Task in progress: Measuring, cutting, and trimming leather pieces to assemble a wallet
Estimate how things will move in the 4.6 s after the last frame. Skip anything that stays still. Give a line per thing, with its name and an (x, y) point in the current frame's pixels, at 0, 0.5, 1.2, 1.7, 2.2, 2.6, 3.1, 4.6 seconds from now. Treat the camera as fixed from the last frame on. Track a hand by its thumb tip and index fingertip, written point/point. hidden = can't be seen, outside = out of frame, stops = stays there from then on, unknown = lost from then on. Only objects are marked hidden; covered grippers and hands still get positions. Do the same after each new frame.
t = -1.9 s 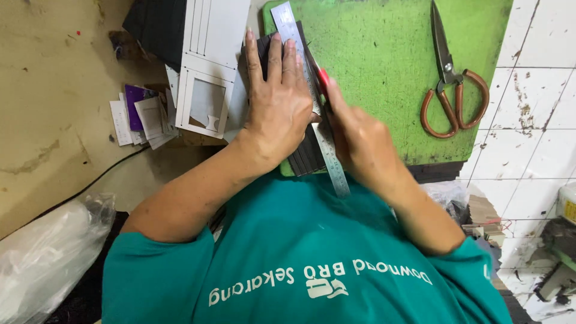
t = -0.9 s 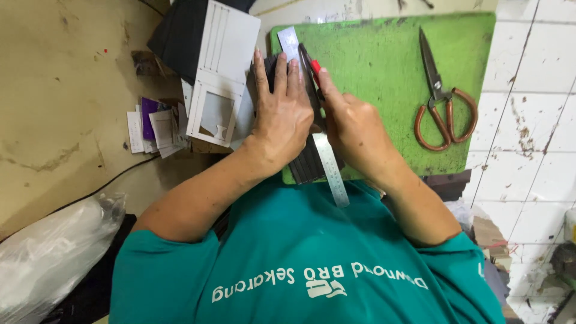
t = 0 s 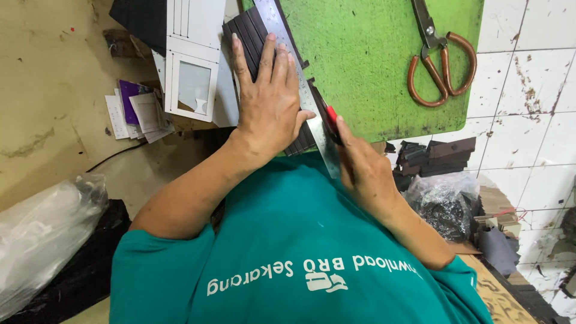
steel ruler: (299, 83) (297, 82) (308, 94) (301, 84) (296, 79) (298, 83) (302, 88) (304, 86)
red utility knife: (337, 128) (332, 123) (353, 177) (342, 131) (334, 121) (333, 121) (360, 172) (342, 146)
left hand: (317, 115)/(291, 52) (321, 125)/(294, 57) (318, 122)/(293, 54) (319, 124)/(297, 62) stops
right hand: (339, 152)/(341, 121) (345, 150)/(337, 115) (359, 202)/(354, 176) (345, 154)/(346, 123) (337, 145)/(337, 114) (346, 150)/(334, 114) (370, 200)/(360, 163) (355, 173)/(341, 137)

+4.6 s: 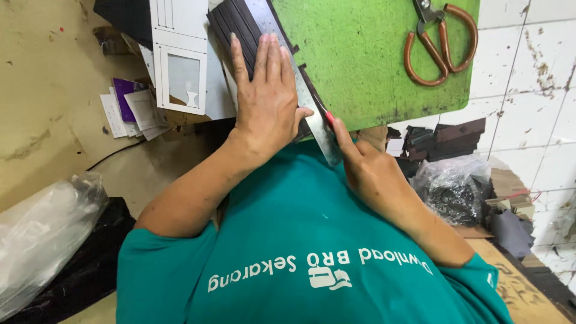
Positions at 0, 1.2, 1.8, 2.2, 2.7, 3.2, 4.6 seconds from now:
dark brown leather wallet panel: (269, 69) (275, 73) (265, 46) (264, 33) (273, 53) (275, 53) (280, 54)
steel ruler: (291, 70) (362, 12) stops
red utility knife: (337, 131) (363, 79) (368, 75) stops
large scissors with brown handles: (430, 16) (430, 16) (433, 20) (369, 123) (352, 148) (354, 150) (359, 147)
left hand: (314, 111)/(286, 46) (285, 87)/(248, 73) (266, 56)/(234, 28) (263, 40)/(224, 6) (280, 67)/(239, 28) (281, 74)/(245, 38) (295, 74)/(260, 18)
right hand: (353, 159)/(335, 122) (359, 98)/(374, 69) (423, 46)/(437, 2) (351, 153)/(353, 135) (334, 140)/(333, 135) (334, 133)/(338, 141) (330, 131)/(336, 138)

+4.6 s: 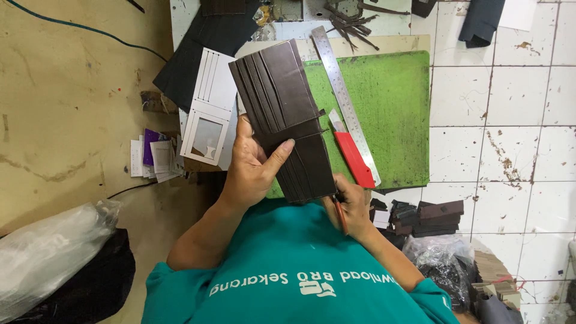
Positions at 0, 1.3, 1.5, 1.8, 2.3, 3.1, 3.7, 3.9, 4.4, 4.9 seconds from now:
dark brown leather wallet panel: (286, 128) (300, 142) (299, 144) (283, 134) (281, 136) (280, 134) (282, 130) stops
large scissors with brown handles: (336, 196) (356, 163) (355, 165) (357, 167) (340, 207) (332, 199) (328, 188) (328, 187) (326, 190) (349, 175)
thin brown leather strip with tab: hidden hidden hidden (321, 181) (316, 180) (310, 178) (274, 167) (274, 167) (272, 171) (299, 210)
left hand: (295, 141)/(277, 107) (305, 144)/(295, 121) (297, 147)/(287, 127) (286, 134)/(278, 109) (275, 138)/(266, 108) (292, 163)/(298, 145) (290, 151)/(291, 150) (288, 151)/(288, 153) (287, 156)/(287, 158) (319, 186)/(321, 186)
right hand: (317, 186)/(321, 192) (325, 161)/(334, 158) (325, 164)/(333, 161) (331, 181)/(335, 166) (350, 227)/(330, 213) (344, 203)/(323, 209) (340, 185)/(318, 201) (341, 182)/(318, 200) (340, 186)/(320, 202) (328, 188)/(332, 174)

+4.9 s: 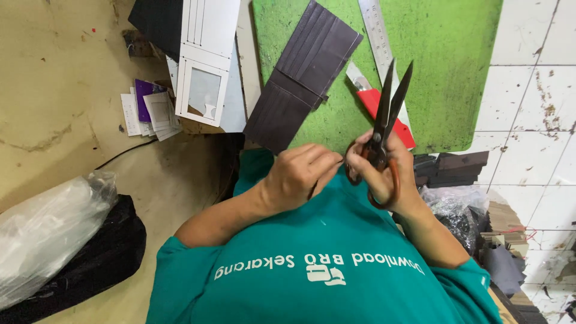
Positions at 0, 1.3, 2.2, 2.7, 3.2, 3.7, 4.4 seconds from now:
dark brown leather wallet panel: (296, 85) (289, 139) (295, 152) (305, 141) (322, 141) (325, 146) (319, 129)
large scissors with brown handles: (377, 144) (345, 175) (356, 186) (396, 153) (386, 134) (387, 135) (370, 160)
left hand: (340, 159)/(342, 158) (295, 133)/(255, 75) (317, 148)/(265, 96) (331, 150)/(286, 101) (341, 157)/(310, 108) (360, 172)/(331, 112) (349, 142)/(316, 84)
right hand: (349, 158)/(356, 140) (332, 183)/(327, 184) (340, 193)/(339, 197) (370, 162)/(365, 152) (352, 156)/(363, 133) (349, 161)/(363, 134) (373, 176)/(349, 134)

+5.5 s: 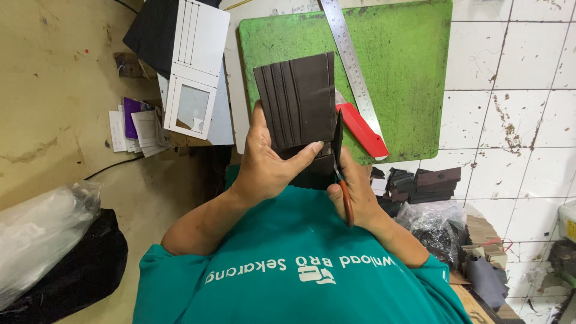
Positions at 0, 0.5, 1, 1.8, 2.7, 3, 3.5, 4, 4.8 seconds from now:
left hand: (325, 146)/(294, 92) (322, 146)/(293, 96) (325, 145)/(296, 95) (328, 143)/(299, 93) (332, 145)/(308, 100) (332, 145)/(307, 97) (332, 148)/(307, 97) (328, 144)/(300, 89) (325, 148)/(300, 96)
right hand: (335, 184)/(318, 157) (334, 186)/(317, 155) (334, 185)/(318, 161) (338, 189)/(321, 163) (345, 189)/(324, 167) (347, 186)/(322, 167) (343, 189)/(322, 167) (343, 193)/(324, 170) (345, 184)/(319, 168)

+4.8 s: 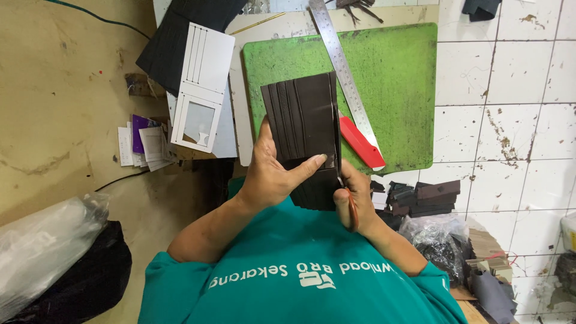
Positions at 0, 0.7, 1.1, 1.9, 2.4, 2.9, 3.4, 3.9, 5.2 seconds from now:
dark brown leather wallet panel: (306, 150) (313, 155) (310, 157) (296, 159) (282, 160) (282, 146) (290, 146) (292, 153) (290, 154)
large scissors with brown handles: (341, 179) (346, 167) (342, 165) (347, 146) (334, 143) (335, 137) (334, 135) (335, 141) (334, 141)
left hand: (324, 156)/(301, 109) (325, 165)/(307, 120) (326, 164)/(306, 118) (306, 178)/(296, 131) (282, 183)/(274, 133) (287, 165)/(276, 114) (297, 172)/(291, 116) (297, 182)/(293, 126) (292, 183)/(295, 134)
right hand: (344, 190)/(320, 177) (348, 175)/(320, 159) (343, 174)/(319, 162) (356, 162)/(326, 147) (344, 157)/(316, 139) (342, 150)/(317, 131) (329, 147)/(310, 105) (330, 156)/(313, 110) (331, 167)/(316, 141)

